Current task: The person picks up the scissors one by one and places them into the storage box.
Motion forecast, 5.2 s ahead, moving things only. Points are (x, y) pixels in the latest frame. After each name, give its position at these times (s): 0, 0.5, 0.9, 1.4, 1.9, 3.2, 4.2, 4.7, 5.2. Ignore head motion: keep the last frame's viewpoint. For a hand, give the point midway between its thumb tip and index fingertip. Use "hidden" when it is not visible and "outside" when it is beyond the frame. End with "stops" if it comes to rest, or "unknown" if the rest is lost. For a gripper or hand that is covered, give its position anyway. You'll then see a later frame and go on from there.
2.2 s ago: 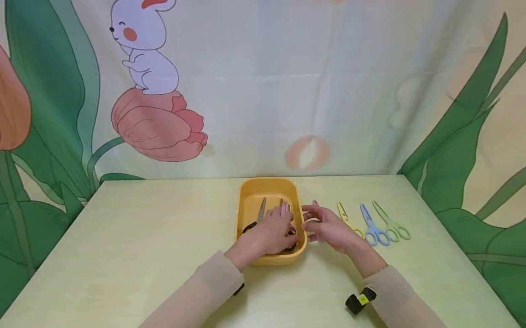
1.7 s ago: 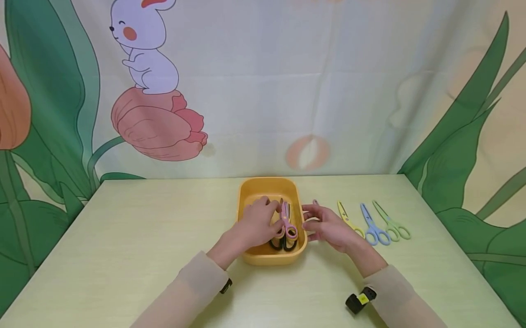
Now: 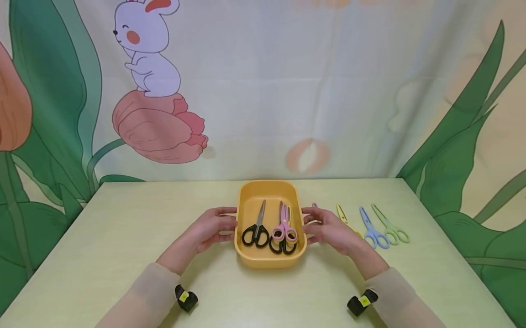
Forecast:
pink scissors: (315, 206) (315, 206) (318, 214) (316, 213) (317, 214) (312, 192) (267, 205) (256, 214) (255, 215)
right hand: (291, 213) (299, 215) (304, 217) (303, 227) (302, 228) (295, 210) (254, 221) (244, 230) (241, 229)

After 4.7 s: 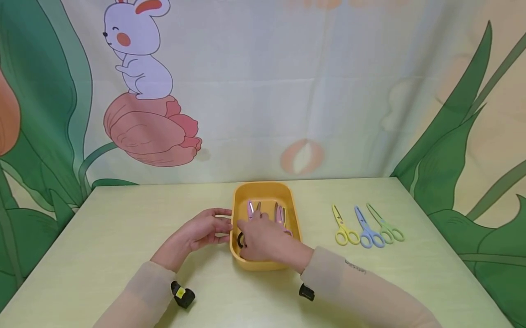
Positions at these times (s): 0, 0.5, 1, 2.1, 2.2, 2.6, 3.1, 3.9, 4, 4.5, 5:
pink scissors: (251, 216) (250, 217) (251, 222) (254, 233) stops
yellow scissors: (343, 228) (343, 228) (343, 228) (343, 228) (343, 228) (343, 228) (339, 220) (334, 211) stops
right hand: (240, 232) (236, 231) (239, 236) (258, 212) (262, 208) (280, 201) (304, 211) (310, 219) (309, 218) (312, 219) (315, 217)

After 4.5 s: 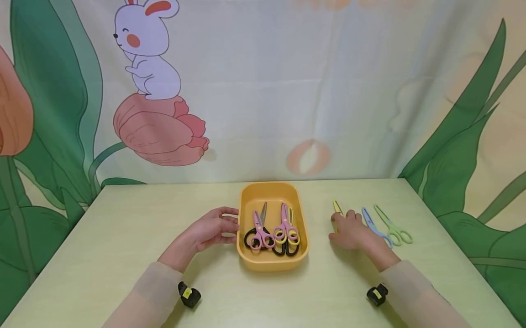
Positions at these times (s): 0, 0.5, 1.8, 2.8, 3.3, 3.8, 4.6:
yellow scissors: (339, 212) (339, 212) (337, 208) (320, 195) (304, 191) (287, 196) (262, 213)
right hand: (318, 220) (321, 217) (317, 217) (304, 208) (291, 207) (274, 213) (250, 225)

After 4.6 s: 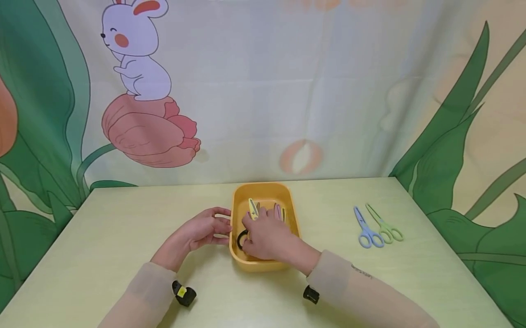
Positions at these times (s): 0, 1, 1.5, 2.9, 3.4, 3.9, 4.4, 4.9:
yellow scissors: (255, 214) (250, 230) stops
blue scissors: (366, 230) (366, 230) (366, 230) (356, 211) (350, 211) (347, 213) (343, 213) (342, 214)
right hand: (243, 226) (245, 225) (260, 211) (328, 219) (322, 217) (331, 221) (323, 221) (324, 222)

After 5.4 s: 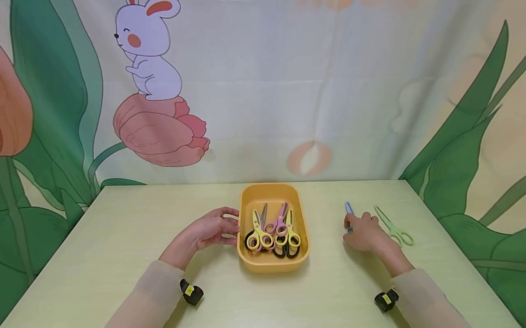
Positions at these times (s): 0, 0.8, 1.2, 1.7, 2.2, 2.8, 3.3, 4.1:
blue scissors: (350, 216) (339, 202) (326, 197) (310, 194) (294, 196) (273, 206) (264, 218) (257, 225)
right hand: (331, 224) (320, 211) (310, 208) (295, 206) (279, 211) (260, 219) (252, 229) (248, 231)

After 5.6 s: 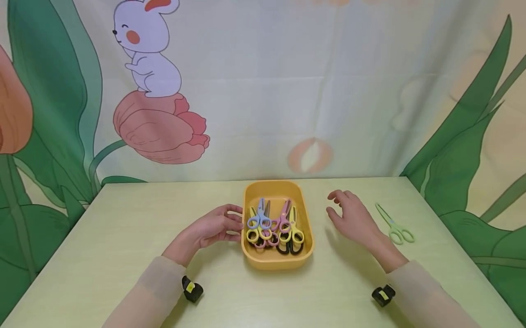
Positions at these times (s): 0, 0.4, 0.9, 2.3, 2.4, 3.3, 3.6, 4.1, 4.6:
green scissors: (395, 226) (395, 226) (381, 210) (369, 208) (370, 209) (370, 210) (368, 209) (362, 207) (353, 202)
right hand: (315, 200) (333, 207) (349, 216) (341, 216) (343, 215) (348, 217) (347, 220) (341, 218) (331, 215)

